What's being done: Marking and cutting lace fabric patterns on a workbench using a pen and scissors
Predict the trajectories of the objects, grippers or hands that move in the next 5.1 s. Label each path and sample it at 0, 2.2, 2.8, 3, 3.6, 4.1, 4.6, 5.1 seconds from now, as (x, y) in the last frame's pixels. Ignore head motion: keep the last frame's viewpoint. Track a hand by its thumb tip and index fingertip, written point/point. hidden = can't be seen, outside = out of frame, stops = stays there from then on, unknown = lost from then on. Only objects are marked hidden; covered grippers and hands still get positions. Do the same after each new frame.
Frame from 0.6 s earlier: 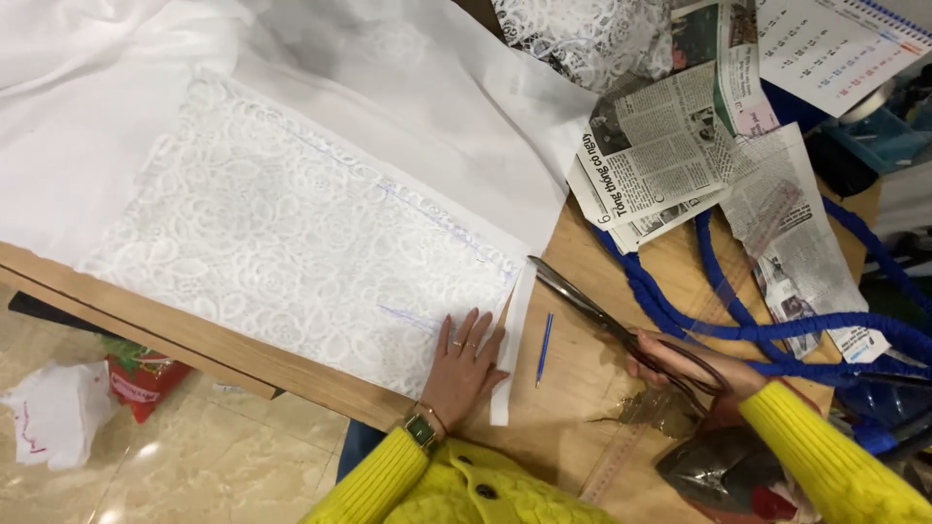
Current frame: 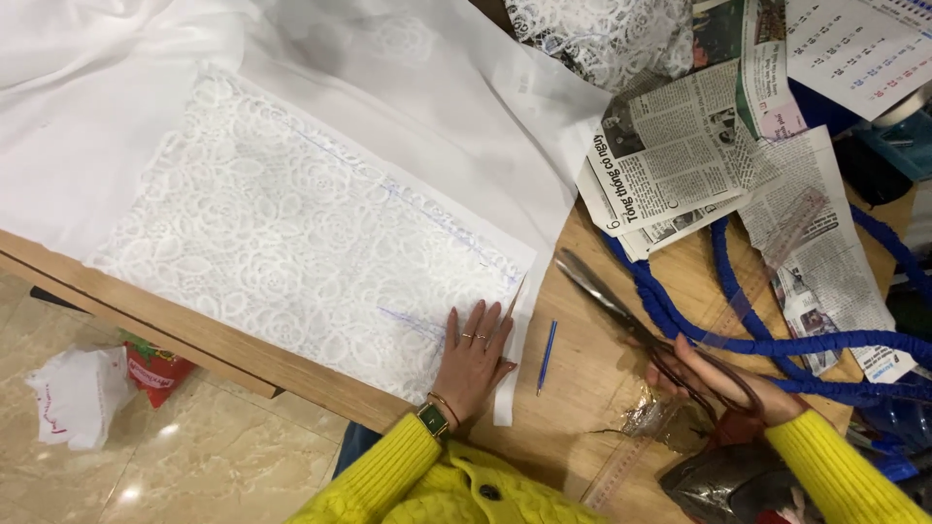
large metal tailor's scissors: (651, 342) (612, 349) (598, 335) (598, 334) (597, 331) (586, 320) (603, 324) (575, 305)
left hand: (517, 363)/(512, 320) (447, 421)/(445, 413) (441, 416)/(441, 399) stops
right hand: (660, 330)/(623, 367) (637, 350)/(599, 360) (608, 353)/(581, 324) (605, 352)/(580, 322) (601, 345)/(573, 328) (586, 331)/(564, 317) (607, 333)/(601, 354) (582, 311)/(558, 320)

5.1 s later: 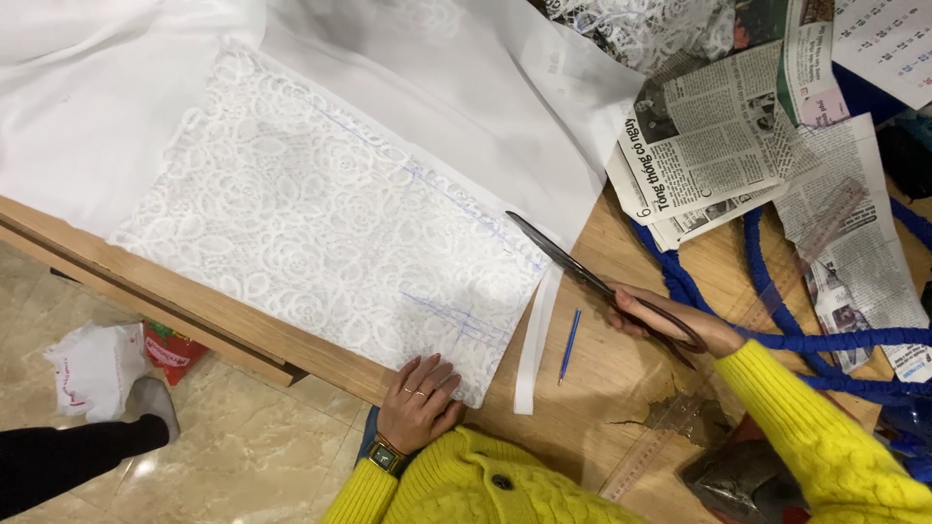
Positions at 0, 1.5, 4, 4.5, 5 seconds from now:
large metal tailor's scissors: (604, 290) (606, 290) hidden (404, 442) outside
left hand: (461, 397)/(459, 378) (534, 270)/(507, 230) (448, 387)/(457, 358) (384, 410)/(413, 394) (430, 379)/(463, 381)
right hand: (612, 295)/(584, 305) (624, 288)/(605, 318) unknown

